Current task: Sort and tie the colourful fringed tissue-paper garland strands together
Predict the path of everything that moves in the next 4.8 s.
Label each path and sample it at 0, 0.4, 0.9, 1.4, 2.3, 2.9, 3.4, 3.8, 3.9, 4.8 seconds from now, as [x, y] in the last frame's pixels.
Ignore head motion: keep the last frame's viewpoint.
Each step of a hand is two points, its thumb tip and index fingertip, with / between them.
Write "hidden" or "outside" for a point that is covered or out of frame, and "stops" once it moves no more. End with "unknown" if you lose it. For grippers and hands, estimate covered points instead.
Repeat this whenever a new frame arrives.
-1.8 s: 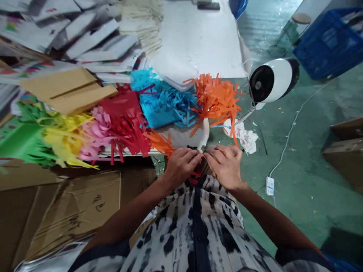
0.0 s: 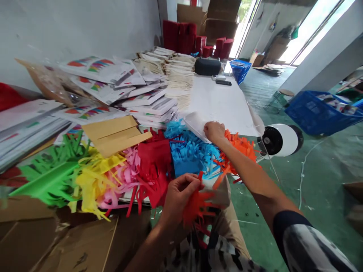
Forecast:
orange fringed tissue-paper tassel: [199, 202] [200, 211] [218, 219] [225, 224] [231, 225] [233, 226] [233, 220] [233, 218] [236, 219] [242, 221]
left hand: [201, 180]/[199, 187] [206, 186]/[202, 185] [232, 210]/[223, 205] [247, 227]/[233, 218] [258, 233]/[252, 228] [259, 231]/[256, 231] [254, 223]/[249, 221] [257, 221]/[249, 219] [257, 221]/[250, 220] [265, 226]/[256, 218]
right hand: [205, 129]/[204, 129] [210, 132]/[207, 133] [239, 207]/[235, 201] [254, 223]/[251, 224] [267, 232]/[274, 238] [266, 231]/[276, 238] [268, 224]/[277, 233] [267, 226]/[267, 221] [270, 226]/[273, 226] [271, 222]/[271, 227]

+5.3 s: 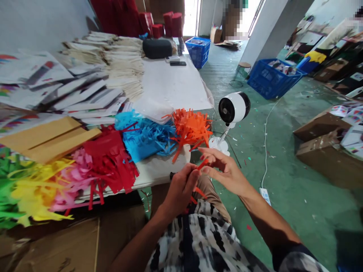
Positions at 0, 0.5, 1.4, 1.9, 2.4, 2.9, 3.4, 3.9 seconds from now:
orange fringed tissue-paper tassel: [200, 168] [239, 95] [210, 125] stops
orange fringed tissue-paper sheet: hidden hidden [189, 110] [152, 59] [169, 150] [176, 171] [173, 175] [183, 156]
left hand: [198, 171]/[200, 178] [189, 133]/[189, 133] [184, 96]/[181, 99] [126, 35]/[137, 47] [168, 128]/[164, 130] [162, 148]/[162, 149] [183, 192]/[160, 156] [184, 151]/[175, 126]
right hand: [204, 167]/[201, 164] [260, 94]/[252, 91] [211, 143]/[208, 137] [209, 145]/[207, 140] [199, 157]/[197, 135] [187, 169]/[177, 158] [181, 166]/[180, 168] [191, 152]/[193, 156]

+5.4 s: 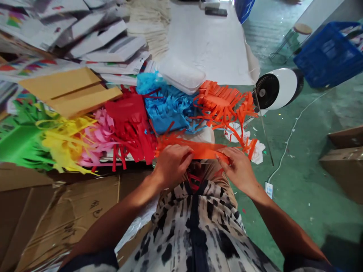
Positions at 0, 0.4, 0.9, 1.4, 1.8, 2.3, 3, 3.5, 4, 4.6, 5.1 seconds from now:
orange fringed tissue-paper sheet: [201, 150] [204, 150] [204, 149] [212, 148] [209, 147] [205, 151] [202, 151] [200, 151] [199, 151] [197, 150] [205, 158]
left hand: [193, 156]/[192, 156] [194, 150]/[190, 152] [193, 147]/[189, 148] [200, 155]/[210, 152] [196, 161]/[209, 157] [178, 160]/[190, 161] [191, 159]/[197, 155] [188, 152]/[185, 155] [188, 147]/[183, 150] [170, 147]/[174, 150] [198, 166]/[205, 161]
right hand: [217, 157]/[215, 155] [216, 152]/[219, 155] [216, 148]/[221, 154] [243, 149]/[240, 144] [219, 169]/[210, 155] [217, 165]/[208, 158] [213, 159]/[210, 158] [215, 154]/[215, 157] [212, 151]/[216, 154] [221, 163]/[212, 158] [215, 166]/[209, 162]

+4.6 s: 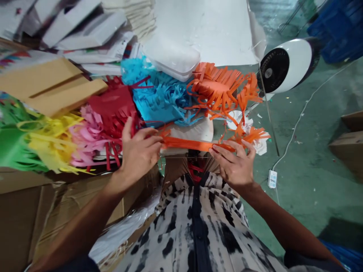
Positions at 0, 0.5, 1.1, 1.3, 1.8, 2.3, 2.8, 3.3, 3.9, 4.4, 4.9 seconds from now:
orange fringed tissue-paper sheet: [193, 144] [203, 152] [197, 151] [197, 151] [198, 151] [198, 149] [202, 150] [199, 149] [195, 149] [197, 155] [194, 161]
left hand: [162, 143]/[167, 145] [195, 161]/[202, 155] [188, 152]/[189, 154] [186, 154]/[186, 155] [185, 148]/[182, 150] [189, 157]/[198, 154] [191, 155]/[195, 154] [194, 151]/[192, 151] [186, 147]/[187, 147] [187, 164]/[196, 160] [193, 170]/[195, 169]
right hand: [219, 156]/[210, 151] [214, 159]/[207, 156] [205, 156]/[203, 150] [208, 153]/[208, 153] [210, 151]/[214, 152] [211, 156]/[201, 153] [213, 156]/[207, 152] [206, 150]/[207, 151] [207, 149]/[206, 146] [205, 159]/[200, 155] [202, 165]/[195, 163]

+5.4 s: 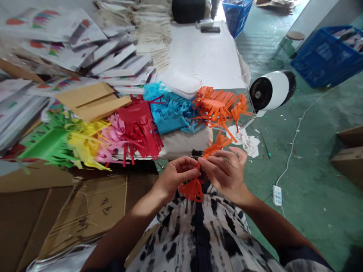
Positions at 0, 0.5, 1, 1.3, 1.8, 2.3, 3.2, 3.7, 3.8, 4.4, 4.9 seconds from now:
orange fringed tissue-paper sheet: [197, 175] [193, 165] [182, 162] [178, 156] [160, 139] [159, 144] [156, 153] [161, 163] [161, 165] [165, 166] [173, 162]
left hand: [202, 171]/[198, 168] [188, 148]/[183, 148] [190, 148]/[188, 150] [189, 145]/[187, 148] [173, 133]/[172, 134] [171, 133]/[173, 133] [178, 146]/[178, 150] [184, 154]/[186, 157] [184, 155]/[186, 157] [189, 159]/[187, 154] [194, 155]/[189, 152]
right hand: [205, 165]/[197, 161] [196, 156]/[189, 154] [194, 147]/[192, 142] [189, 140]/[188, 143] [189, 88]/[189, 89] [187, 91]/[186, 91] [185, 142]/[182, 143] [189, 150]/[186, 150] [189, 152]/[186, 151] [193, 154]/[189, 158] [198, 154]/[194, 152]

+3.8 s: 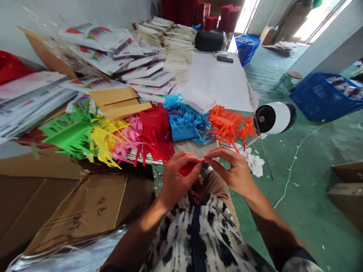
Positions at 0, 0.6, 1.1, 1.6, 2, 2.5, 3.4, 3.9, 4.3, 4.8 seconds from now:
orange fringed tissue-paper sheet: [189, 168] [190, 169] [193, 168] [210, 172] [221, 166] [247, 126] [246, 129] stops
blue fringed tissue-paper sheet: [184, 128] [184, 128] [184, 128] [184, 128] [184, 128] [184, 128] [187, 127] [183, 119] [185, 115] [191, 128]
left hand: [203, 163]/[204, 165] [207, 167]/[204, 162] [211, 165]/[205, 161] [216, 169]/[213, 178] [223, 171]/[219, 177] [214, 169]/[215, 173] [184, 134]/[187, 135] [184, 126]/[173, 111] [178, 132]/[167, 120] [199, 122]/[200, 120]
right hand: [208, 161]/[204, 160] [211, 163]/[207, 166] [214, 164]/[211, 162] [225, 161]/[225, 165] [256, 143]/[248, 144] [243, 145]/[235, 140] [198, 138]/[193, 133] [193, 120]/[189, 121] [197, 99]/[191, 99] [217, 110]/[211, 114]

